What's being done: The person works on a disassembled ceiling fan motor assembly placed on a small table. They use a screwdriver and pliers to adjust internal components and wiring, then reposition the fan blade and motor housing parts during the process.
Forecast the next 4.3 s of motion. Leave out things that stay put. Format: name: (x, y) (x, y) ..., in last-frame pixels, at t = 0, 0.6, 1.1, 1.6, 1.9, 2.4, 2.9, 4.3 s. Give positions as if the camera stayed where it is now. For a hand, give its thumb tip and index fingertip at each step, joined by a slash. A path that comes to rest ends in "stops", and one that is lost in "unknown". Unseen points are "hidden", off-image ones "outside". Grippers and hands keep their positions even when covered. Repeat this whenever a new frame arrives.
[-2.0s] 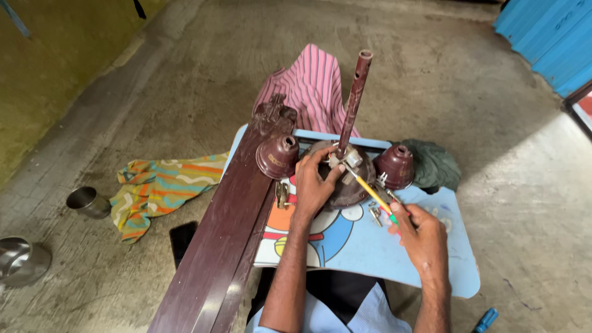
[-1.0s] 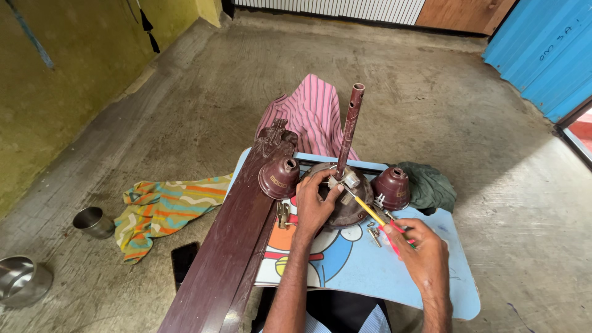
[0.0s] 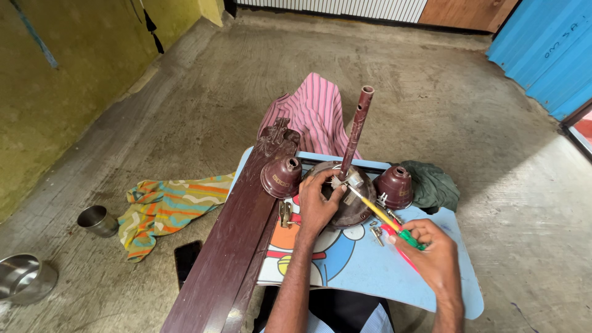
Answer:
yellow screwdriver with green handle: (388, 221) (430, 204) (416, 207) (424, 219) stops
silver capacitor with wire connector: (354, 180) (355, 179) (355, 180) (355, 180) (355, 177) (355, 180) (355, 180) (340, 201)
left hand: (345, 190)/(337, 172) (347, 188)/(337, 172) (346, 191)/(339, 170) (338, 180)/(338, 173) (338, 181)/(334, 174) (345, 187)/(334, 176) (345, 194)/(335, 177) (330, 190)/(323, 175)
right hand: (392, 238)/(401, 228) (426, 216)/(438, 213) (410, 210)/(421, 206) (350, 187)/(351, 194) (349, 183)/(349, 186) (358, 191)/(361, 185) (357, 180)/(359, 175) (348, 205)/(351, 200)

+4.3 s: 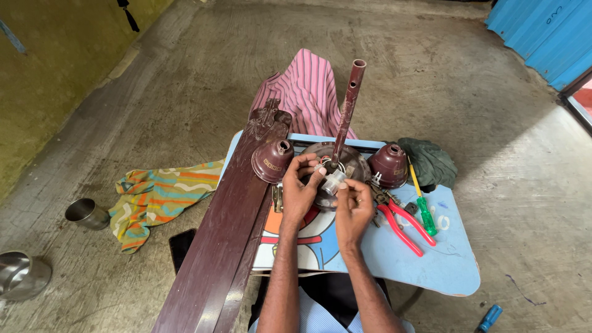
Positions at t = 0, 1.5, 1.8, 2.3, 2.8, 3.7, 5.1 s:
silver capacitor with wire connector: (334, 182) (346, 161) (347, 161) (346, 161) (346, 167) stops
left hand: (324, 171)/(316, 156) (314, 169)/(314, 159) (320, 174)/(316, 159) (329, 178)/(326, 167) (328, 174)/(327, 166) (326, 170)/(324, 166) (335, 172)/(328, 169)
right hand: (341, 186)/(344, 181) (345, 171)/(356, 158) (353, 167)/(356, 153) (351, 170)/(356, 154) (344, 173)/(344, 162) stops

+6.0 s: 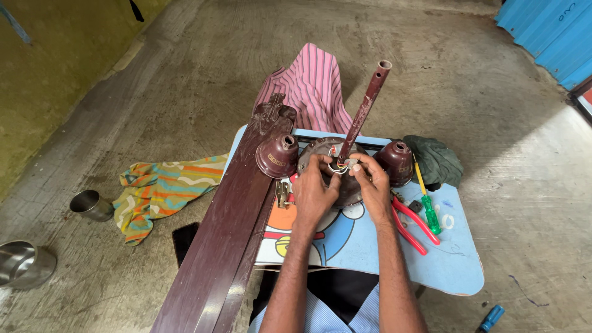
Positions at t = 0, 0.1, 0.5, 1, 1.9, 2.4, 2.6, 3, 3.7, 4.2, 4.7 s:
left hand: (337, 178)/(327, 160) (343, 178)/(326, 160) (346, 170)/(323, 155) (338, 169)/(323, 158) (326, 163)/(327, 163) (338, 166)/(327, 160) (342, 165)/(327, 155) (339, 163)/(324, 157) (334, 166)/(323, 158) (335, 165)/(326, 157) (340, 161)/(334, 155)

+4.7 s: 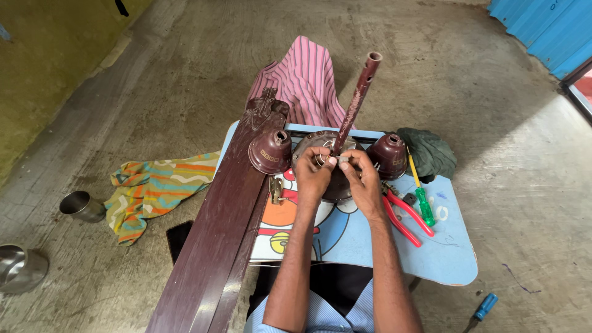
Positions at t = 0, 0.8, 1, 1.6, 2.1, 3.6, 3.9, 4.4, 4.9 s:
left hand: (334, 157)/(328, 150) (335, 158)/(327, 163) (335, 159)/(323, 168) (334, 156)/(326, 161) (334, 158)/(329, 153) (328, 158)/(322, 166) (329, 162)/(319, 151) (332, 165)/(327, 155) (333, 157)/(332, 155)
right hand: (342, 165)/(342, 156) (345, 164)/(344, 156) (345, 164)/(343, 155) (345, 164)/(343, 155) (343, 165)/(344, 152) (358, 166)/(356, 156) (354, 164)/(351, 153) (357, 160)/(352, 151) (360, 159)/(353, 155)

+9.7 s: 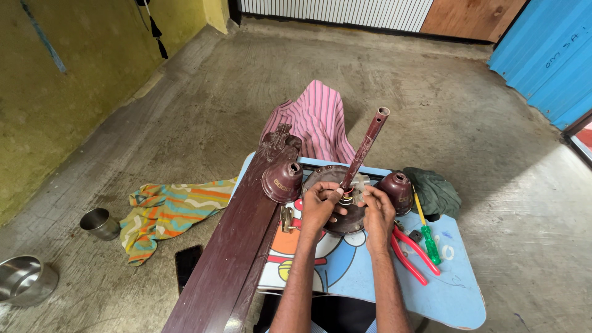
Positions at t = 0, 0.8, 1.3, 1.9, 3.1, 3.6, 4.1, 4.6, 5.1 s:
left hand: (340, 190)/(337, 187) (340, 191)/(335, 186) (348, 203)/(343, 197) (343, 205)/(341, 199) (333, 185)/(336, 179) (348, 175)/(347, 178) (349, 172)/(348, 177) (348, 173)/(352, 173) (348, 172)/(346, 176)

